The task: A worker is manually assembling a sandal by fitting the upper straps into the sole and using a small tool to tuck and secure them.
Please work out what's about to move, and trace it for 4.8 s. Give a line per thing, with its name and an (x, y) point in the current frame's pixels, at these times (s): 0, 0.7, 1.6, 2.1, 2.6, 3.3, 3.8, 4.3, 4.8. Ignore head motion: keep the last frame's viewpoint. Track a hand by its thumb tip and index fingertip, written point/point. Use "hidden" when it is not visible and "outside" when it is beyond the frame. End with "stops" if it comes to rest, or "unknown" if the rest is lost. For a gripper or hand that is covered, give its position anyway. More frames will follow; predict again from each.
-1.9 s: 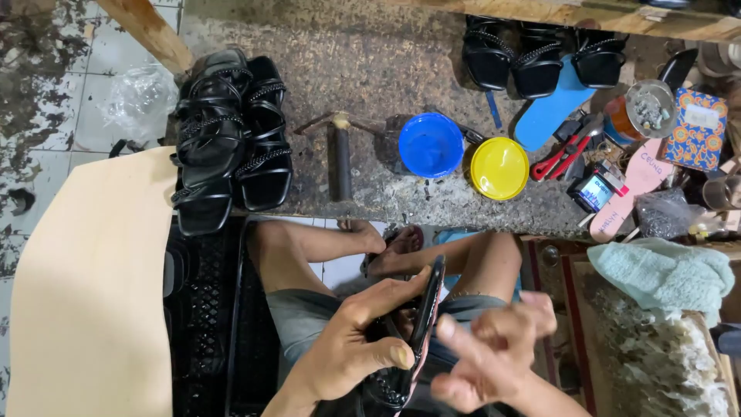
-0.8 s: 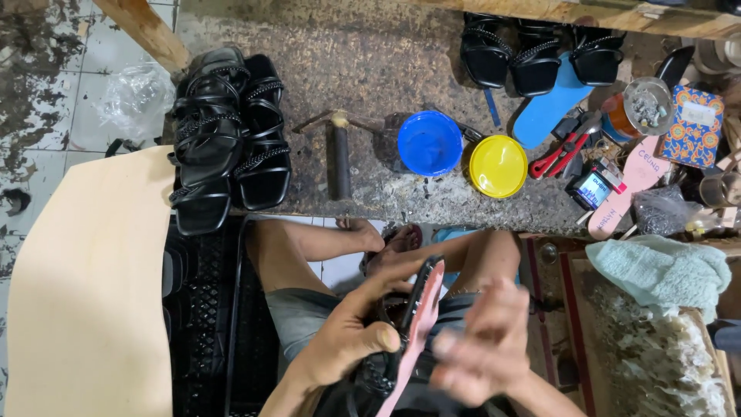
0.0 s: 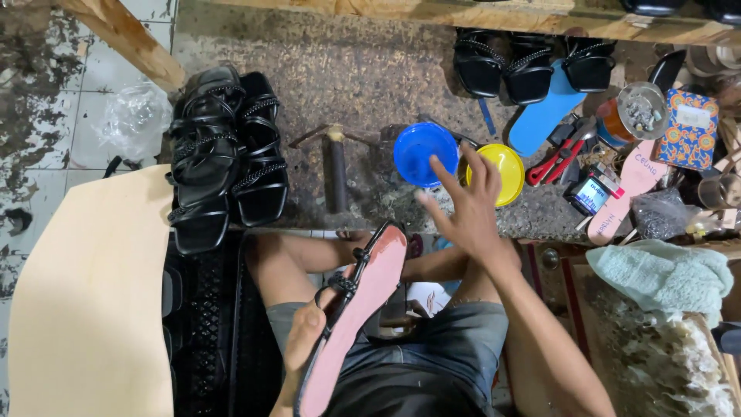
black strappy sandal with pink underside: (351, 315) (406, 344) (429, 374) (425, 373) (414, 364) (399, 338) (368, 317) (403, 328) (413, 338)
left hand: (319, 311)/(356, 278) (363, 360)/(406, 319) (394, 389)/(422, 349) (393, 403)/(423, 361) (385, 384)/(415, 340) (380, 348)/(414, 330) (345, 324)/(378, 292) (376, 337)/(405, 356) (378, 362)/(424, 330)
right hand: (419, 196)/(429, 160) (446, 365)/(429, 304) (459, 401)/(449, 357) (452, 393)/(440, 349) (441, 412)/(438, 346) (428, 372)/(425, 325) (425, 179)/(434, 157) (425, 375)/(414, 317) (424, 389)/(421, 318)

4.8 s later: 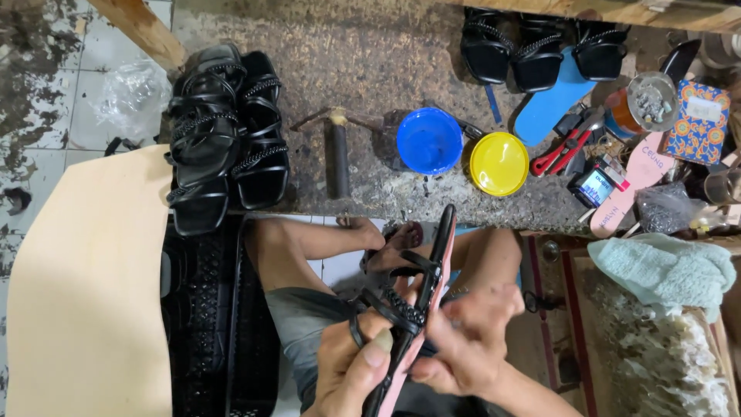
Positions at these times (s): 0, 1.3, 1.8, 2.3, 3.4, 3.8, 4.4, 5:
black strappy sandal with pink underside: (415, 324) (376, 302) (383, 297) (404, 311) (411, 311) (414, 310) (409, 309) (395, 301)
left hand: (378, 346)/(425, 317) (346, 292)/(375, 299) (358, 298)/(384, 300) (384, 325)/(403, 345) (381, 324)/(416, 330) (388, 321)/(406, 350) (384, 319)/(418, 321) (371, 287)/(389, 313)
right hand: (424, 377)/(422, 306) (420, 166)/(433, 147) (466, 289)/(434, 256) (432, 374)/(413, 312) (446, 392)/(430, 345) (432, 381)/(426, 322) (424, 399)/(409, 341) (408, 385)/(391, 331)

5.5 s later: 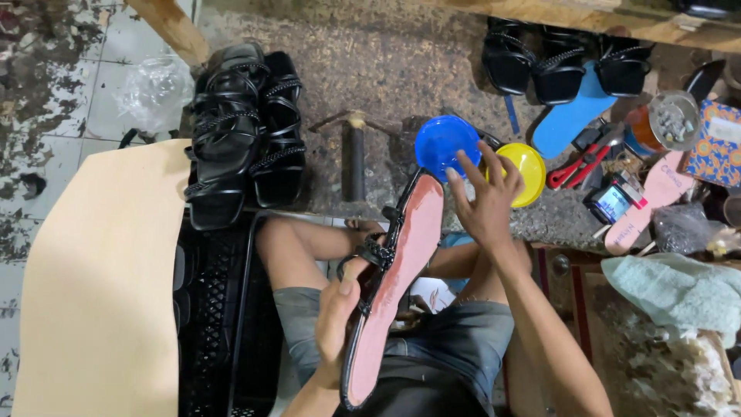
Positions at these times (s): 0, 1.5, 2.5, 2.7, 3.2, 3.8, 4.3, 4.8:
black strappy sandal with pink underside: (391, 287) (430, 312) (389, 267) (389, 253) (406, 252) (423, 272) (428, 275) (428, 277)
left hand: (352, 282)/(356, 296) (398, 308)/(439, 306) (357, 256)/(377, 236) (350, 255)/(371, 227) (369, 251)/(389, 225) (383, 255)/(412, 234) (388, 251)/(418, 232) (396, 249)/(424, 233)
right hand: (449, 176)/(457, 154) outside/(413, 393) (448, 205)/(460, 173) (431, 181)/(442, 174) (447, 367)/(415, 316) outside/(396, 374) outside/(393, 373) (428, 413)/(400, 341)

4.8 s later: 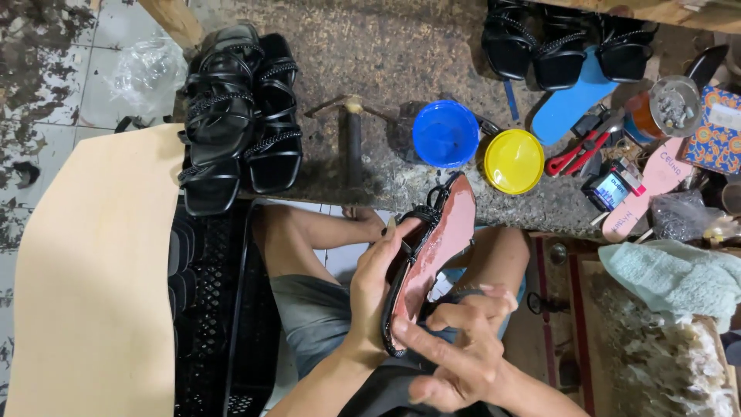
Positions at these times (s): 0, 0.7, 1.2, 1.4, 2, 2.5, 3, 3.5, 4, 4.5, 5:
black strappy sandal with pink underside: (425, 261) (423, 264) (422, 262) (418, 260) (372, 250) (376, 264) (416, 309) (422, 320) (418, 324) (415, 327) (399, 323)
left hand: (392, 232)/(421, 217) (388, 236)/(418, 218) (388, 228)/(417, 219) (382, 227)/(411, 222) (238, 264)/(298, 211) (380, 269)/(354, 230) (426, 315)/(410, 252) (434, 325)/(426, 269) (429, 331)/(436, 262) (426, 332)/(444, 253) (377, 296)/(401, 292)
right hand: (423, 394)/(397, 323) (419, 349)/(406, 283) (401, 390)/(392, 316) (398, 376)/(383, 319) (458, 262)/(490, 190) (441, 164)/(455, 135) (444, 311)/(431, 272) (447, 371)/(416, 312) (466, 368)/(435, 303) (447, 362)/(440, 291) (459, 259)/(475, 201)

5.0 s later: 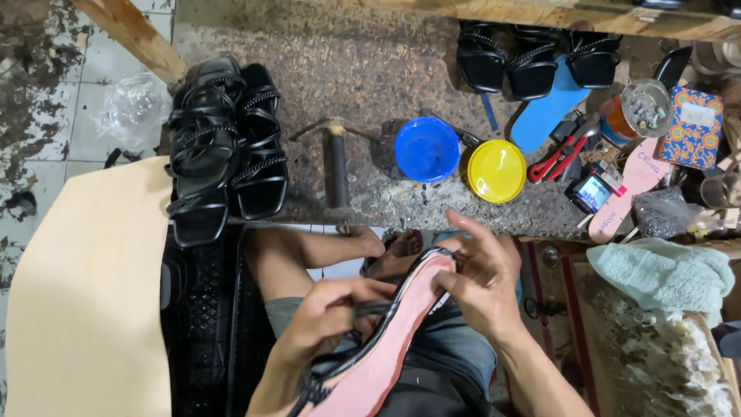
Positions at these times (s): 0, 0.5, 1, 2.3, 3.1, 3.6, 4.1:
black strappy sandal with pink underside: (384, 342) (367, 321) (385, 330) (401, 349) (406, 355) (409, 354) (410, 346)
left hand: (362, 316)/(387, 309) (350, 297)/(339, 324) (358, 314)/(349, 336) (374, 342)/(395, 339) (379, 349)/(357, 375) (382, 353)/(406, 330) (383, 343)/(405, 339)
right hand: (440, 274)/(451, 216) (415, 177)/(421, 166) (471, 276)/(450, 256) (457, 331)/(463, 293) (447, 390)/(438, 337) (430, 377)/(422, 335) (426, 411)/(417, 337)

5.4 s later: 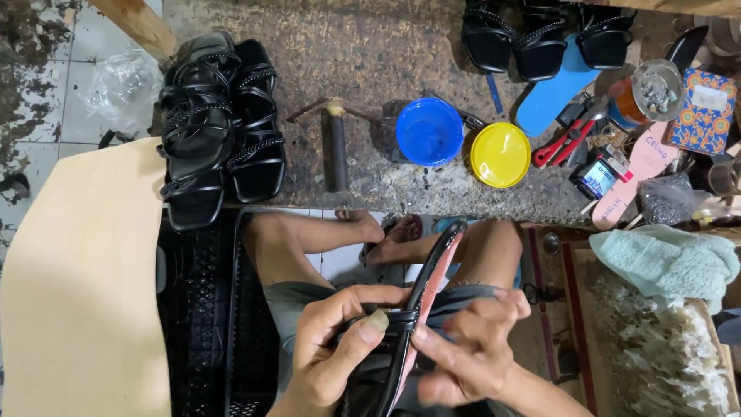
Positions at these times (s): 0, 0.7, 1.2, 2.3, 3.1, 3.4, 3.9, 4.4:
black strappy sandal with pink underside: (411, 324) (410, 323) (411, 318) (368, 281) (384, 269) (388, 275) (406, 289) (402, 287)
left hand: (380, 321)/(406, 299) (377, 323)/(382, 336) (380, 318)/(403, 298) (339, 296)/(354, 273) (360, 329)/(373, 271) (366, 337)/(374, 293) (393, 346)/(397, 308) (400, 334)/(396, 292)
right hand: (429, 398)/(413, 333) (430, 396)/(415, 333) (437, 395)/(419, 334) (427, 201)/(444, 148) (454, 316)/(422, 269) (403, 362)/(380, 354) (444, 361)/(408, 317) (439, 380)/(420, 313)

